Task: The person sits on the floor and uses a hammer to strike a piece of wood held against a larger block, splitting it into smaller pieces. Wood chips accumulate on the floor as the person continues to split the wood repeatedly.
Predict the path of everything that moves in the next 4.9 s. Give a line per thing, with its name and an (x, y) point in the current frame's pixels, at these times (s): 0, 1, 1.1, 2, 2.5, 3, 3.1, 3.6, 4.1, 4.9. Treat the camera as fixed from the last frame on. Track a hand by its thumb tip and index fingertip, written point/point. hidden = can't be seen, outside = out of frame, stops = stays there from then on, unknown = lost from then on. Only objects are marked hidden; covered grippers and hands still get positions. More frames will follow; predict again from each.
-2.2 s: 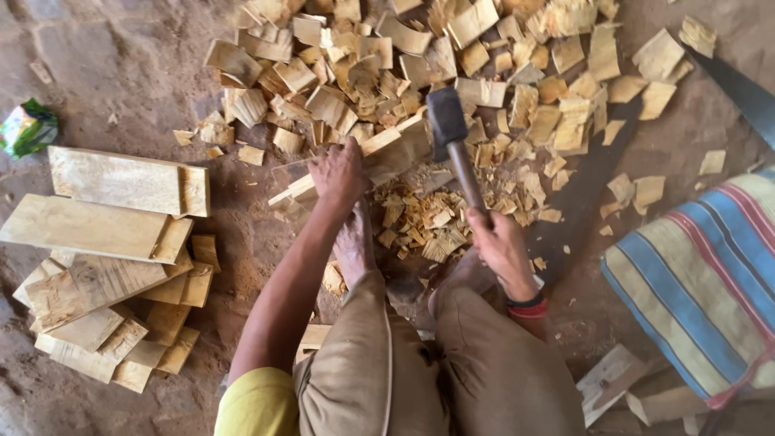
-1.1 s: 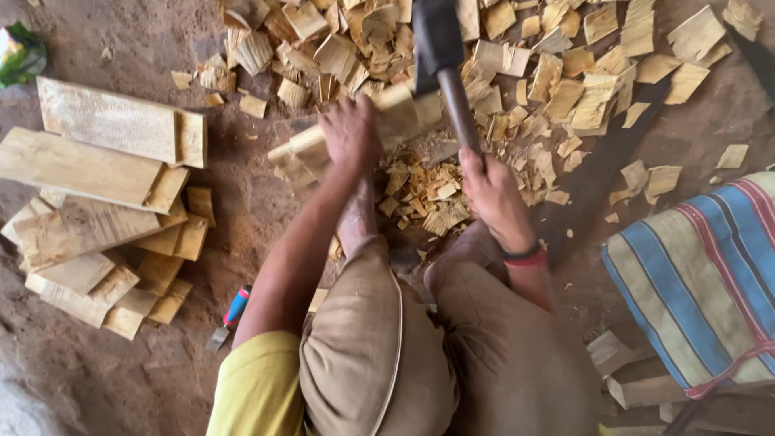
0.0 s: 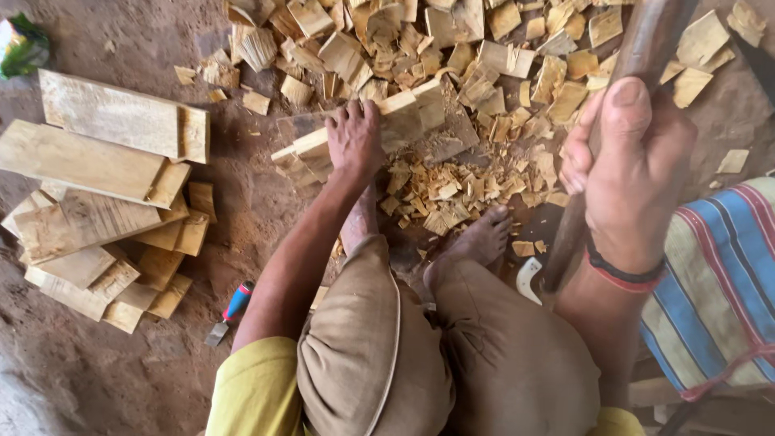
wooden-handled adze hammer: (642, 61) (484, 103) (507, 93) (653, 116) (529, 87) (462, 121) (475, 111) (462, 115) (487, 131) (485, 133)
left hand: (361, 146)/(366, 104) (362, 144)/(368, 104) (367, 136)/(368, 95) (362, 147)/(366, 110) (364, 144)/(368, 108) (364, 140)/(370, 92) (369, 136)/(369, 99) (365, 148)/(368, 109) (375, 131)/(371, 100) (379, 140)/(377, 98)
right hand: (614, 106)/(581, 149) (482, 152)/(477, 177) (512, 141)/(502, 166) (664, 116)/(615, 148) (533, 137)/(522, 151) (476, 164)/(473, 180) (486, 163)/(482, 181) (474, 158)/(468, 178) (495, 175)/(493, 201) (491, 181)/(483, 197)

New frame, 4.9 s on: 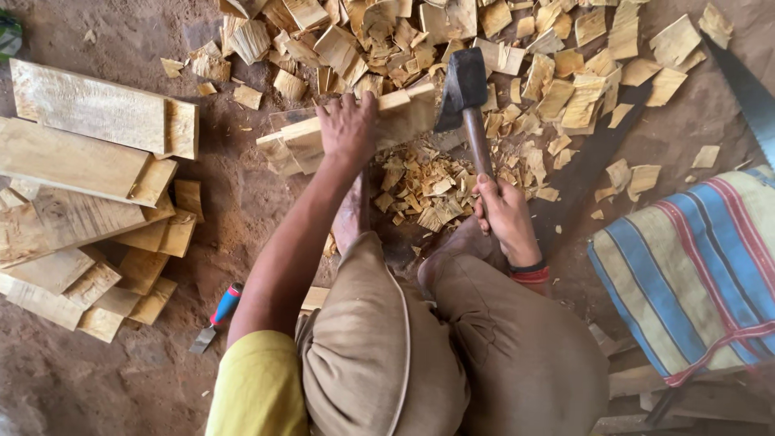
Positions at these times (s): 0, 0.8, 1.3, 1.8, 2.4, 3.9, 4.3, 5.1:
wooden-handled adze hammer: (476, 131) (478, 95) (453, 124) (557, 96) (613, 92) (590, 101) (523, 96) (648, 94)
left hand: (370, 139)/(367, 97) (367, 127)/(375, 93) (363, 130)/(369, 96) (357, 134)/(367, 95) (358, 140)/(367, 101) (365, 118)/(371, 94) (366, 130)/(372, 104) (359, 136)/(362, 100)
right hand: (483, 178)/(474, 194) (485, 144)/(481, 163) (465, 167)/(464, 192) (539, 143)/(524, 160) (586, 129)/(562, 157) (565, 141)/(549, 163) (521, 158)/(508, 175) (634, 132)/(602, 159)

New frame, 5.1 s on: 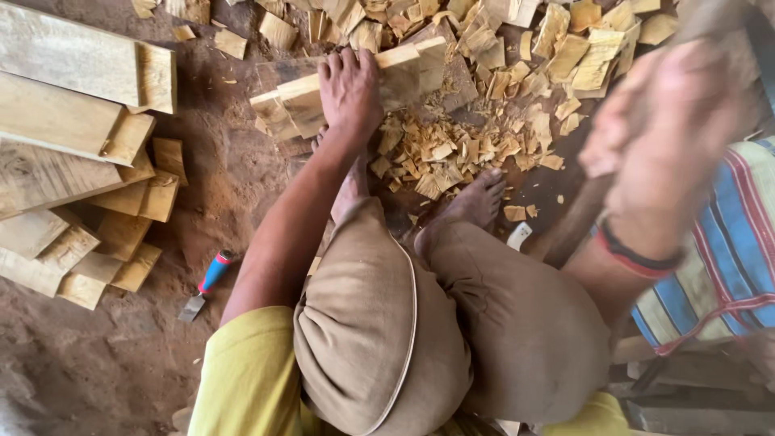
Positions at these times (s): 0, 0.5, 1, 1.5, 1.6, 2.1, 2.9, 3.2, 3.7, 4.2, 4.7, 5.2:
wooden-handled adze hammer: (690, 36) (491, 72) (464, 89) (601, 48) (472, 73) (669, 78) (515, 52) (499, 58) (450, 99) (516, 37) (496, 72) (478, 78)
notched wooden plank: (348, 88) (350, 85) (345, 91) (348, 87) (347, 91) (346, 89) (345, 89) (345, 88) (344, 89) (346, 86) (348, 80) (338, 60)
left hand: (356, 96)/(360, 55) (361, 82)/(362, 45) (359, 97)/(364, 64) (352, 100)/(362, 62) (349, 97)/(360, 57) (351, 98)/(355, 56) (346, 99)/(349, 60) (350, 97)/(354, 59) (351, 92)/(355, 49) (351, 97)/(353, 60) (363, 104)/(358, 35) (355, 67)/(342, 57)
right hand: (670, 80)/(627, 114) (502, 132)/(496, 150) (468, 132)/(467, 159) (584, 81)/(555, 110) (486, 116)/(476, 137) (710, 67)/(653, 87) (519, 91)/(507, 112) (503, 106)/(494, 129) (458, 138)/(459, 161) (514, 86)/(503, 113) (495, 119)/(489, 144) (478, 128)/(472, 150)

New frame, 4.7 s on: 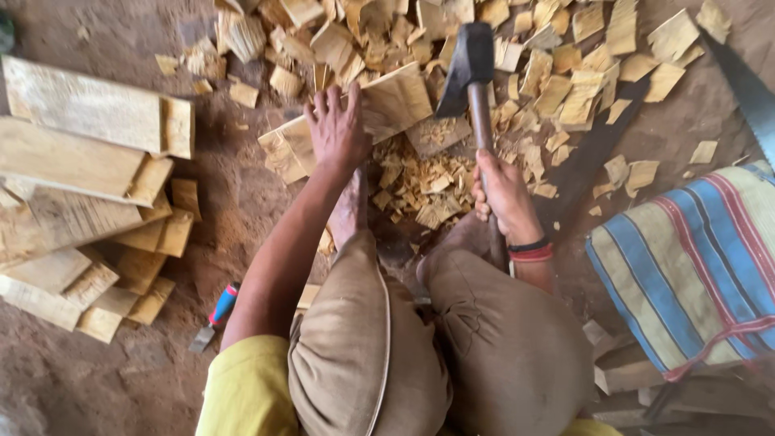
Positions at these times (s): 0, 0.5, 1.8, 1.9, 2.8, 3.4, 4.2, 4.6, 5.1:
wooden-handled adze hammer: (480, 111) (464, 117) (456, 123) (458, 117) (508, 54) (539, 46) (444, 93) (607, 71) (527, 79)
notched wooden plank: (345, 121) (336, 104) (341, 130) (341, 124) (341, 113) (340, 119) stops
left hand: (360, 142)/(353, 82) (351, 110)/(340, 100) (350, 142)/(351, 109) (348, 132)/(351, 93) (348, 124)/(356, 99) (353, 134)/(352, 97) (349, 138)/(347, 93) (346, 144)/(347, 102) (347, 138)/(345, 89)
right hand: (482, 154)/(478, 177) (466, 162)/(463, 183) (458, 180)/(453, 184) (457, 170)/(454, 184) (499, 142)/(489, 151) (519, 127)/(506, 143) (457, 138)/(458, 159) (586, 129)/(565, 146) (518, 146)/(510, 152)

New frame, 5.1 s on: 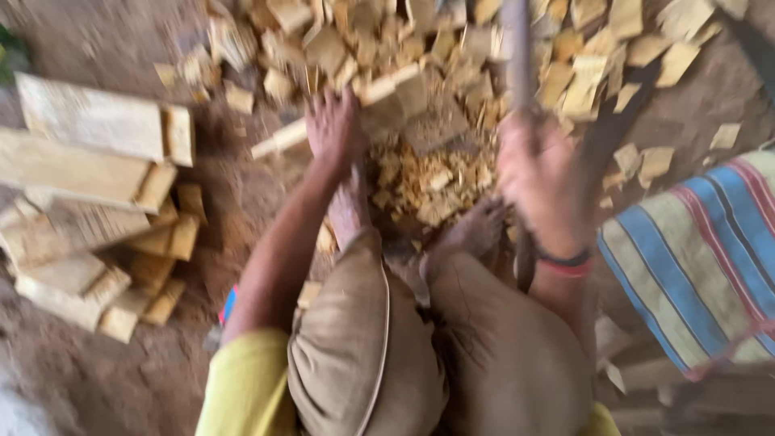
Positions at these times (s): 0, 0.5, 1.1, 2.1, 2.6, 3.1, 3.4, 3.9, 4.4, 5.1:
wooden-handled adze hammer: (519, 67) (458, 84) (454, 86) (640, 49) (503, 77) (451, 88) (656, 59) (496, 75) (449, 85) (451, 90)
left hand: (349, 137)/(345, 88) (351, 144)/(348, 102) (347, 128)/(347, 89) (349, 141)/(350, 102) (352, 135)/(350, 99) (349, 135)/(346, 88) (347, 141)/(349, 91) (353, 139)/(351, 88) (355, 133)/(346, 92) (356, 134)/(348, 79)
right hand: (513, 137)/(506, 144) (459, 144)/(460, 162) (448, 139)/(451, 159) (608, 89)/(584, 121) (502, 132)/(494, 142) (453, 145)/(453, 163) (604, 104)/(588, 127) (499, 134)/(491, 145) (447, 130)/(452, 154) (452, 135)/(456, 161)

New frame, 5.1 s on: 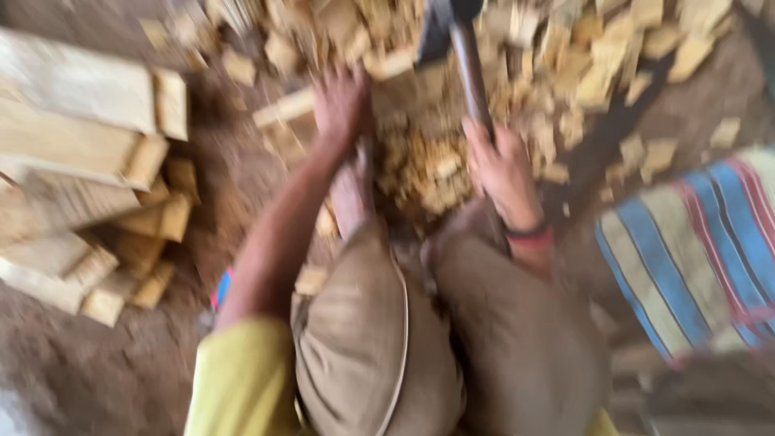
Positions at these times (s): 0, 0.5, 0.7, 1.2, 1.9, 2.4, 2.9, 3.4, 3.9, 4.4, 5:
wooden-handled adze hammer: (470, 70) (599, 70) (476, 80) (529, 78) (481, 80) (601, 75) (470, 113) (466, 116) (455, 116) (450, 120) (458, 119)
notched wooden plank: (344, 99) (350, 104) (350, 103) (347, 103) (348, 102) (346, 104) (348, 95) (346, 86) (327, 124) (347, 109) (343, 107)
left hand: (359, 113)/(353, 52) (353, 118)/(356, 69) (360, 107)/(357, 58) (350, 115)/(352, 71) (347, 111)/(354, 76) (345, 115)/(351, 74) (362, 123)/(358, 56) (376, 118)/(354, 39) (327, 146)/(341, 79) (347, 107)/(347, 83) (358, 124)/(365, 73)
right hand: (467, 119)/(469, 146) (572, 97)/(552, 128) (470, 138)/(467, 149) (522, 113)/(510, 148) (480, 128)/(473, 145) (583, 99)/(572, 118) (477, 166)/(475, 178) (469, 169)/(467, 183) (458, 169)/(458, 189) (454, 176)/(454, 193) (462, 175)/(460, 189)

